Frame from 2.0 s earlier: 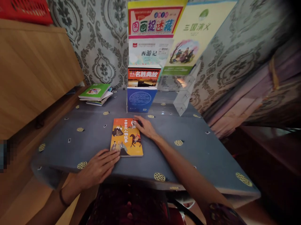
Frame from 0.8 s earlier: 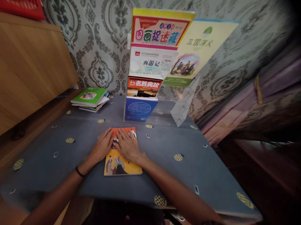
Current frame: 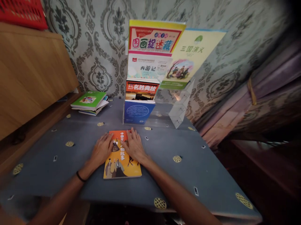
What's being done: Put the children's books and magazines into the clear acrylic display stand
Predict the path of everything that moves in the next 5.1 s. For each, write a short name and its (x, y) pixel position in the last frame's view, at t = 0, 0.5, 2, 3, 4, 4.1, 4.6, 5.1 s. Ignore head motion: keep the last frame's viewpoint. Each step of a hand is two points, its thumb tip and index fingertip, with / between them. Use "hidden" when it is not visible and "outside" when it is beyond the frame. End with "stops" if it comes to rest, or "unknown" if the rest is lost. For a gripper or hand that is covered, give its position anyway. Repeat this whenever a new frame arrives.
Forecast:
orange illustrated storybook: (121, 153) (122, 153) (121, 140) (118, 145) (119, 149) stops
left hand: (111, 141)/(114, 135) (112, 135)/(111, 135) (100, 124)/(109, 127) (100, 127)/(111, 128) (105, 130)/(105, 129) (107, 134)/(109, 132) (114, 136)/(115, 131) (129, 137)/(131, 130)
right hand: (121, 141)/(126, 131) (123, 140)/(127, 130) (130, 135)/(126, 130) (127, 141)/(125, 140) (129, 136)/(127, 139) (129, 136)/(127, 139) (129, 135)/(127, 139) (132, 133)/(126, 137)

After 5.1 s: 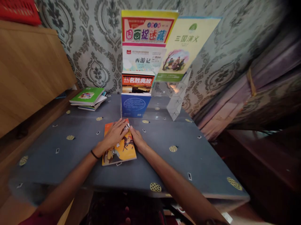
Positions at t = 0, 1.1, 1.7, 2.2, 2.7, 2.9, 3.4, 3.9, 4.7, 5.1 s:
left hand: (127, 130)/(129, 123) (111, 138)/(110, 130) (112, 138)/(109, 128) (112, 138)/(110, 131) (112, 138)/(110, 130) (113, 138)/(110, 130) (113, 138)/(111, 130) (111, 139)/(111, 130) (126, 133)/(131, 128) (126, 130)/(130, 124)
right hand: (129, 125)/(124, 130) (124, 132)/(122, 129) (111, 135)/(108, 129) (116, 132)/(116, 126) (121, 134)/(123, 125) (121, 133)/(123, 125) (124, 138)/(125, 128) (123, 151)/(123, 139) (121, 154)/(123, 140) (121, 154)/(123, 140)

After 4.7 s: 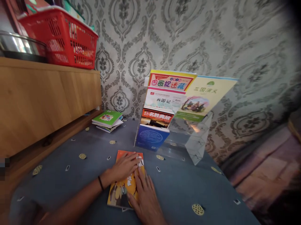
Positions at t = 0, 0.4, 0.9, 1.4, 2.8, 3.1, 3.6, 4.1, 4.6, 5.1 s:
orange illustrated storybook: (128, 178) (128, 178) (128, 178) (128, 178) (140, 164) (141, 167) (139, 169) (142, 156) (146, 151) (147, 152)
left hand: (136, 166)/(142, 161) (137, 162)/(142, 156) (121, 159)/(122, 151) (121, 159)/(122, 151) (128, 140)/(131, 142) (123, 143)/(132, 152) (124, 167)/(128, 162) (132, 155)/(130, 156) (136, 151)/(135, 151) (135, 151)/(135, 151)
right hand: (128, 192)/(131, 173) (127, 192)/(132, 173) (132, 168)/(134, 156) (136, 174)/(139, 159) (151, 166)/(158, 151) (149, 171)/(152, 163) (152, 176)/(150, 172) (156, 162)/(154, 159) (160, 159)/(158, 155) (160, 160)/(158, 155)

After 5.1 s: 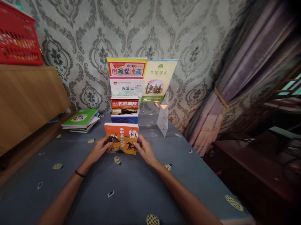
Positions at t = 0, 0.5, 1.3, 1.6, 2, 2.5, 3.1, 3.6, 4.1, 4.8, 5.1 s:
orange illustrated storybook: (122, 139) (123, 132) (125, 118) (123, 121) (124, 123) (126, 126) stops
left hand: (112, 142)/(113, 142) (115, 135)/(114, 134) (117, 122)/(117, 120) (116, 124)/(116, 124) (116, 125)/(114, 126) (116, 125)/(114, 118) (114, 124)/(115, 120) (114, 125)/(115, 120) (114, 125)/(115, 118) (110, 126)/(114, 121) (111, 126)/(116, 125)
right hand: (133, 142)/(132, 138) (133, 133)/(133, 130) (135, 120)/(133, 115) (133, 122)/(132, 119) (134, 124)/(133, 123) (136, 127)/(135, 124) (135, 127)/(135, 126) (135, 127)/(134, 123) (135, 127)/(134, 124) (134, 128)/(135, 126) (133, 128)/(134, 126)

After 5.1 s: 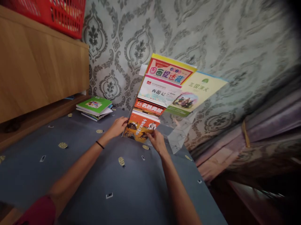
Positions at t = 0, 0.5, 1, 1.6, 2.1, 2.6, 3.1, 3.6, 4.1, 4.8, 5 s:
left hand: (126, 124)/(131, 123) (126, 120)/(133, 116) (132, 123)/(134, 112) (132, 122)/(135, 110) (132, 122)/(133, 110) (113, 119)/(114, 110) (103, 113)/(100, 108) (102, 111)/(101, 110) unknown
right hand: (147, 133)/(148, 131) (149, 130)/(150, 128) (148, 128)/(155, 126) (150, 128)/(150, 129) (151, 128)/(150, 126) (152, 132)/(151, 133) (118, 161)/(114, 161) stops

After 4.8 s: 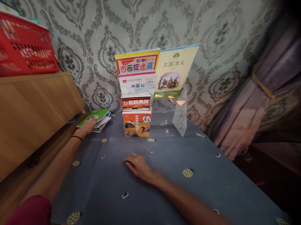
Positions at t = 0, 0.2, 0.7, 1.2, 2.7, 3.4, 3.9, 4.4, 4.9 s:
green Journey to the West book: (93, 118) (92, 121) (94, 127) (97, 136) (115, 166) (114, 166) (113, 166) (113, 164) (114, 156)
left hand: (93, 123)/(96, 122) (94, 126)/(97, 123) (91, 140)/(98, 130) (97, 151)/(102, 141) (101, 163)/(105, 154) (102, 163)/(103, 154) (110, 181)/(110, 164) (108, 186)/(112, 174) (98, 162)/(97, 167)
right hand: (126, 163)/(123, 163) (126, 162)/(123, 163) (127, 162)/(122, 163) (127, 162)/(122, 162) (103, 166)/(102, 155) (107, 164)/(113, 151) (120, 163)/(122, 150) (122, 160)/(122, 152) (134, 152)/(130, 146)

